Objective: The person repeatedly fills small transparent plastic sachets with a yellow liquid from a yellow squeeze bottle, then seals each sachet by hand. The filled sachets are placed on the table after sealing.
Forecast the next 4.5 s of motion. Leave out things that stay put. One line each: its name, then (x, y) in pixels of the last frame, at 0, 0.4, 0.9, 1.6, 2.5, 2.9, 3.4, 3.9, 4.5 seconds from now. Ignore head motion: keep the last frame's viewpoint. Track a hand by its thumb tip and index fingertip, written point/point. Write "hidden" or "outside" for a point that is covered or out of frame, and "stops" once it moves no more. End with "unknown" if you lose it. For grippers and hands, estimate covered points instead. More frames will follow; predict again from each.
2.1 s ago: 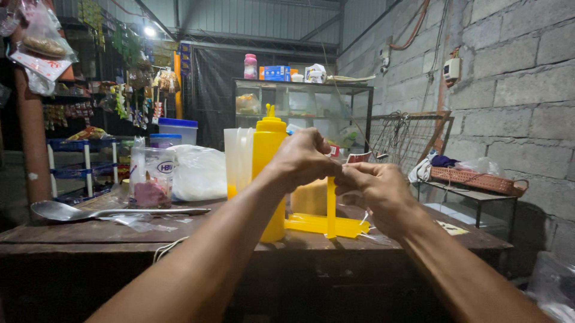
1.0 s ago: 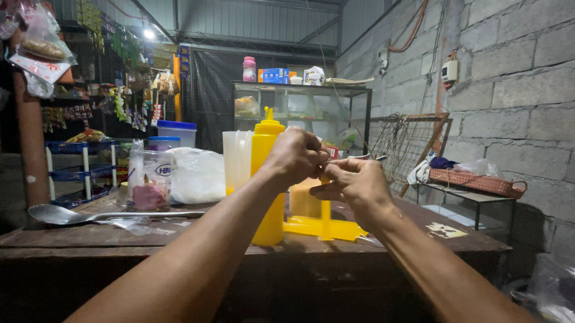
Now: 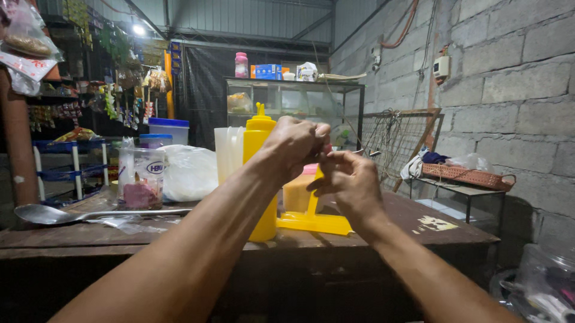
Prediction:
narrow plastic sachet: (314, 199) (323, 209) (316, 218) hidden hidden hidden hidden hidden hidden
narrow plastic sachet: hidden hidden hidden hidden (314, 181) (317, 181) (324, 184) (311, 189) (312, 195)
left hand: (326, 129)/(325, 138) (252, 121)/(257, 117) (234, 221)/(236, 207) (238, 217)/(240, 214) (300, 159)/(303, 159) (299, 177)/(301, 174) (303, 191)/(305, 191) (265, 186)/(269, 193) (241, 176)/(253, 183)
right hand: (321, 161)/(319, 162) (356, 197)/(355, 202) (348, 216)/(341, 201) (259, 210)/(268, 204) (333, 168)/(306, 168) (328, 194)/(318, 171) (345, 176)/(339, 165) (355, 179)/(393, 155) (379, 198)/(418, 171)

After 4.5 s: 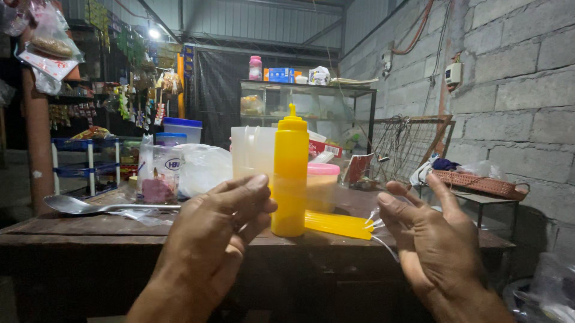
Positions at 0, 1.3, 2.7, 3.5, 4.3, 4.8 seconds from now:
yellow squeeze bottle: (290, 177) (290, 177) (313, 164) (288, 163) (285, 145) (284, 143)
narrow plastic sachet: (325, 194) (335, 244) (377, 229) (376, 250) (383, 259) (367, 265)
left hand: (261, 173)/(270, 181) (329, 174)/(322, 192) (302, 198)/(312, 136) (271, 179)/(320, 143) (274, 167)/(324, 135) (276, 164)/(322, 133)
right hand: (390, 199)/(428, 175) (332, 194)/(314, 202) (390, 186)/(379, 186) (374, 185)/(368, 186) (372, 180)/(358, 188) (372, 181)/(360, 187)

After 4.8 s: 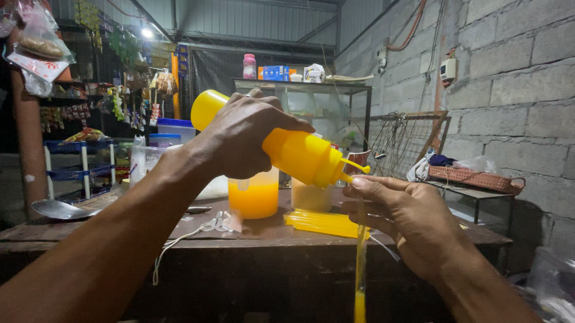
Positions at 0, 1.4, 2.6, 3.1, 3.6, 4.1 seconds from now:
yellow squeeze bottle: (272, 141) (272, 140) (269, 139) (274, 161) (270, 175) (268, 178)
narrow plastic sachet: (361, 265) (350, 257) (350, 257) (345, 229) (332, 223) (333, 223)
left hand: (268, 163)/(314, 130) (269, 160)/(311, 130) (270, 158)/(310, 128) (281, 186)/(286, 136) (286, 175)/(262, 158) (285, 167)/(267, 173)
right hand: (365, 178)/(354, 185) (361, 178)/(352, 182) (362, 175)/(352, 178) (358, 129)/(347, 126) (341, 134)/(339, 134) (352, 138)/(341, 139)

